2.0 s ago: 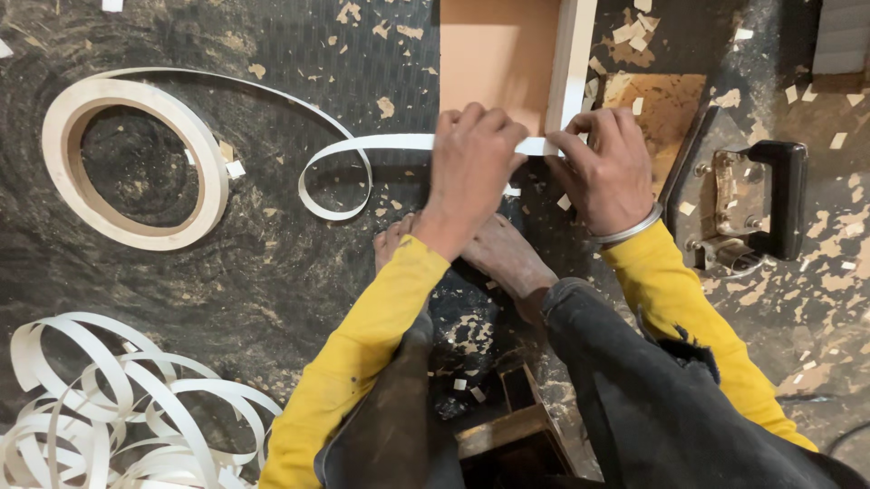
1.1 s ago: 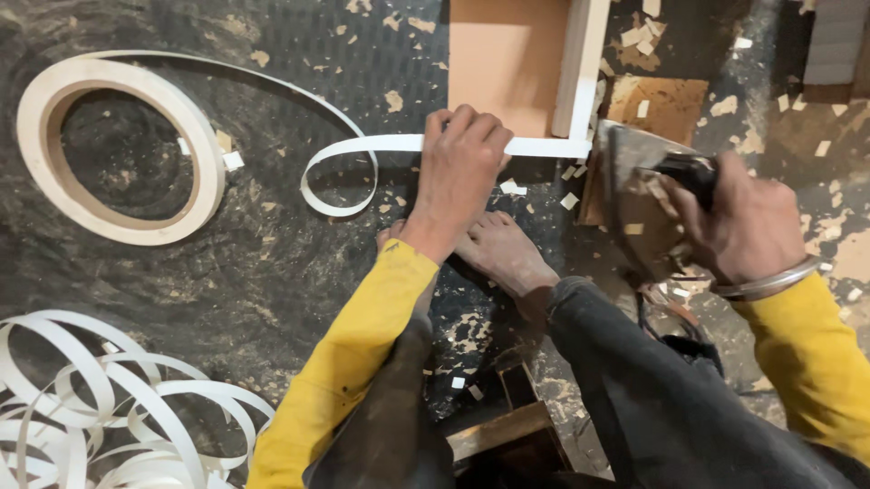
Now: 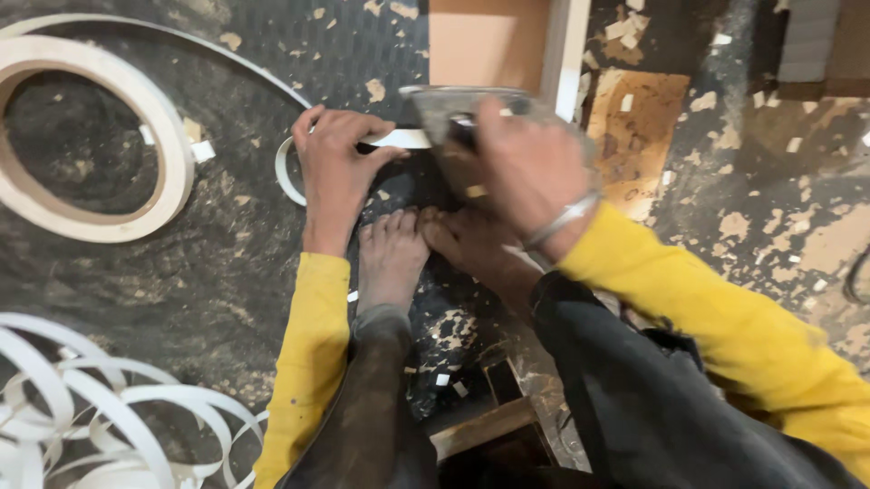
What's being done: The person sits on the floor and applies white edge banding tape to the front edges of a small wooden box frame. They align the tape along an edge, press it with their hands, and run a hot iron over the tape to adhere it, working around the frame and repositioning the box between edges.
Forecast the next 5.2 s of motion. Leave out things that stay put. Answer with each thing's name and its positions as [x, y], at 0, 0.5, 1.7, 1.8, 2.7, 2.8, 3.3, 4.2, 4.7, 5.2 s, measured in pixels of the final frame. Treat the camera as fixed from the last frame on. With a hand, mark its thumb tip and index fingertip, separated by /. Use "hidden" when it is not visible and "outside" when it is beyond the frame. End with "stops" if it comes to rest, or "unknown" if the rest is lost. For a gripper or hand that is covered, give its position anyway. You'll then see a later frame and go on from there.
small wooden box frame with white edging: [500, 52] [500, 52] [502, 103] [502, 103] [499, 58] [499, 53] [488, 55] [497, 54] [500, 66] [500, 72]
metal clothes iron with black handle: [469, 136] [585, 157] [651, 204] [672, 211] [710, 217] stops
white edge banding tape strip from roll: [394, 137] [403, 145] [337, 152] [334, 151] [324, 148] [326, 148] [314, 135] [323, 170] [314, 175] [319, 195]
left hand: [403, 153]/[384, 132] [407, 157]/[385, 136] [448, 161]/[446, 136] [448, 159]/[446, 134] [443, 155]/[437, 131] [446, 153]/[440, 123] [426, 152]/[411, 141] [431, 152]/[427, 142] [428, 152]/[420, 153] [416, 149]/[413, 148]
right hand: [457, 146]/[502, 126] [584, 160]/[629, 143] [452, 247]/[436, 231] [459, 249]/[444, 235] [525, 112]/[569, 53] [531, 111]/[575, 52] [495, 122]/[527, 60] [436, 221]/[447, 147] [438, 220]/[444, 149] [432, 225]/[448, 143]

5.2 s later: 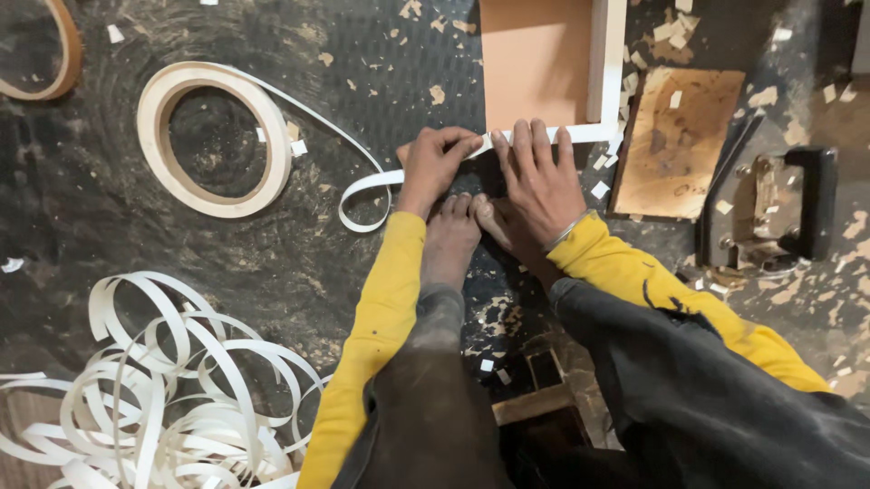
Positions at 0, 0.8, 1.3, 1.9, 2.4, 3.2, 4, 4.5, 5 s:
small wooden box frame with white edging: [549, 65] [560, 72] [519, 131] [486, 118] [493, 112] [476, 114] [480, 116] [477, 118] [515, 137]
metal clothes iron with black handle: [768, 206] [778, 202] [795, 161] [574, 65] [605, 150] [676, 78] [710, 77] stops
white edge banding tape strip from roll: [386, 178] [322, 230] stops
left hand: [474, 141]/[471, 141] [512, 19]/outside [466, 156]/[437, 120] [455, 156]/[415, 121] [455, 155]/[412, 117] [432, 157]/[389, 119] [438, 158]/[392, 117] [439, 149]/[397, 110] [464, 150]/[412, 95]
right hand: [483, 209]/[501, 133] [499, 228]/[481, 209] [495, 243]/[477, 231] [494, 242]/[480, 237] [497, 242]/[480, 228] [492, 239]/[476, 222] [500, 242]/[487, 224] [495, 69]/outside [512, 196]/[522, 132]

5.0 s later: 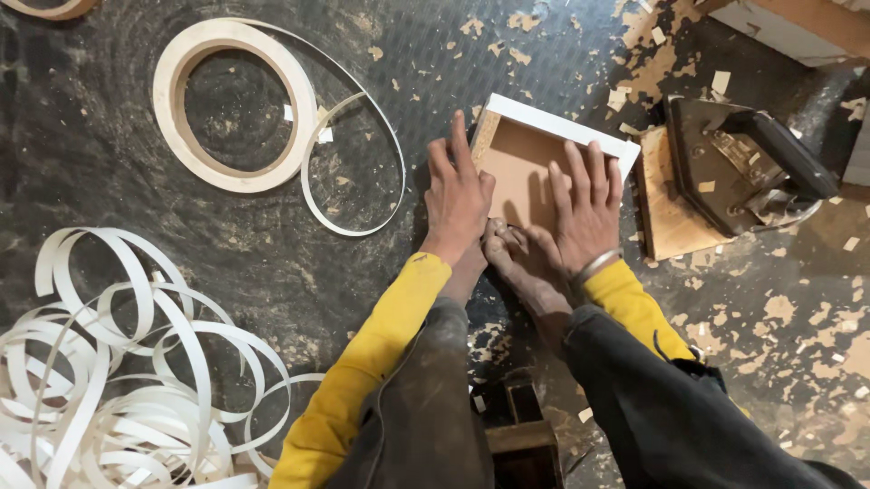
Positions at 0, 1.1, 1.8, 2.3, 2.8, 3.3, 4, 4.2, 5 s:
small wooden box frame with white edging: [541, 174] [525, 98] [524, 103] [526, 92] [526, 97] [529, 104] [527, 104] [525, 103] [522, 114]
metal clothes iron with black handle: [745, 163] [745, 163] [745, 163] [745, 163] [745, 163] [745, 163] [645, 217] [621, 194] [555, 179]
white edge banding tape strip from roll: [340, 230] [452, 142] [443, 205] [445, 188] [444, 187] [445, 188] [444, 187] [443, 188] [457, 181]
left hand: [487, 175]/[452, 111] [439, 162]/[445, 135] [532, 192]/[545, 171] [539, 188]/[547, 172] [523, 196]/[527, 177] [524, 200]/[530, 176] [533, 186]/[533, 177] [536, 190]/[535, 175] [480, 187]/[471, 177]
right hand: [525, 229]/[548, 170] [539, 189]/[558, 145] [574, 193]/[582, 167] [576, 191]/[577, 165] [574, 190]/[576, 170] [618, 185]/[643, 145] [667, 202]/[699, 190] [626, 191]/[663, 185] [557, 182]/[598, 173]

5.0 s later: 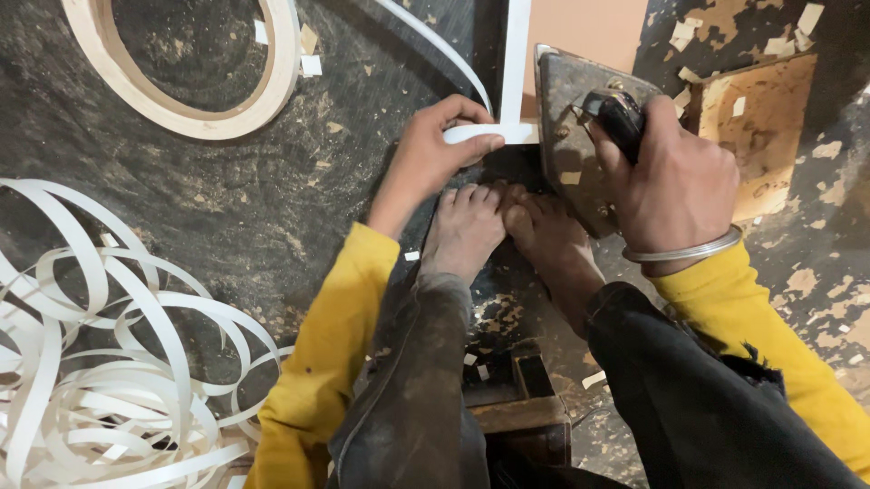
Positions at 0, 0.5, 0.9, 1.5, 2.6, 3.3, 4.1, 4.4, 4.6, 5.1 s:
small wooden box frame with white edging: [571, 34] [571, 34] [571, 34] [571, 34] [571, 34] [571, 34] [583, 49] [587, 3] outside [587, 0]
metal clothes iron with black handle: [598, 136] [553, 125] [514, 110] [646, 134] [625, 137] [603, 136] [808, 189] stops
white edge banding tape strip from roll: [473, 132] [434, 135] [415, 132] [409, 134] [418, 134] [413, 141] [439, 138] [461, 149] stops
left hand: [498, 140]/[487, 127] [400, 145]/[378, 138] [371, 141]/[350, 134] [373, 141]/[353, 132] [360, 139]/[347, 128] [468, 135]/[476, 109] [492, 90]/[489, 71] [484, 15]/outside [502, 45]/[481, 6] [527, 45]/outside
right hand: [596, 138]/[647, 130] [541, 131]/[587, 114] [476, 134]/[523, 104] [642, 165]/[689, 129] [500, 213]/[492, 195] [586, 166]/[613, 126] [504, 186]/[510, 147] [498, 108]/[520, 47] [520, 98]/[541, 34] [548, 55]/[588, 4]

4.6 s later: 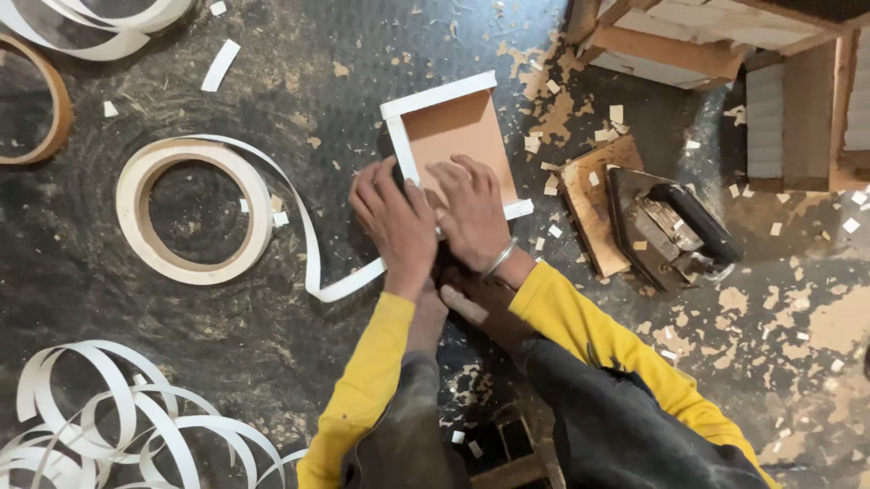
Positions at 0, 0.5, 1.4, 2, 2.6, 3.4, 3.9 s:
small wooden box frame with white edging: [451, 143] [449, 144] [458, 154] [461, 158] [462, 157] [455, 156] [449, 163]
white edge banding tape strip from roll: [353, 280] [353, 280] [353, 280] [310, 279] [358, 264] [299, 280] [371, 256]
left hand: [415, 179]/[393, 159] [437, 174]/[406, 139] [357, 163]/[385, 141] [417, 223]/[408, 221] [440, 245]/[427, 234] [417, 235]/[417, 231] [419, 231]/[414, 222]
right hand: [438, 211]/[439, 166] [455, 176]/[471, 139] [504, 158]/[494, 140] [497, 170]/[490, 154] [489, 175]/[488, 163] [465, 225]/[448, 203] [451, 287]/[426, 237]

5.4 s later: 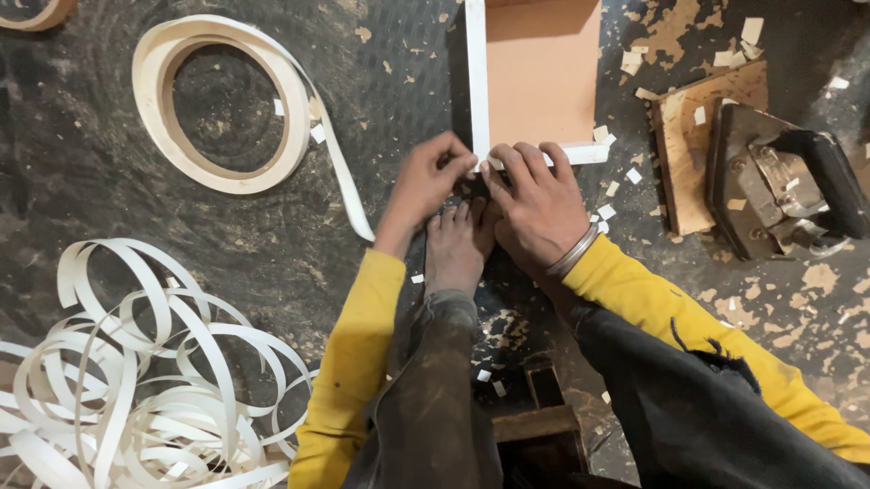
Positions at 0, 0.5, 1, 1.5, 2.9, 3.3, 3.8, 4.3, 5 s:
small wooden box frame with white edging: [536, 75] [534, 57] [524, 65] [513, 70] hidden hidden hidden hidden hidden
white edge banding tape strip from roll: [364, 228] [437, 160] [437, 160] [437, 160] [345, 203] [379, 256] [413, 249] [447, 275] hidden
small wooden box frame with bare edges: hidden hidden hidden hidden outside outside outside outside [546, 61]
left hand: [468, 156]/[463, 160] [473, 103]/[443, 57] [497, 105]/[446, 90] [476, 172]/[445, 118] [416, 209]/[351, 168] [376, 219]/[379, 239] [382, 250]/[378, 215] [400, 266]/[402, 258] [412, 195]/[423, 175]
right hand: [503, 218]/[487, 163] [506, 151]/[506, 108] [473, 161]/[486, 98] [490, 192]/[484, 116] unknown

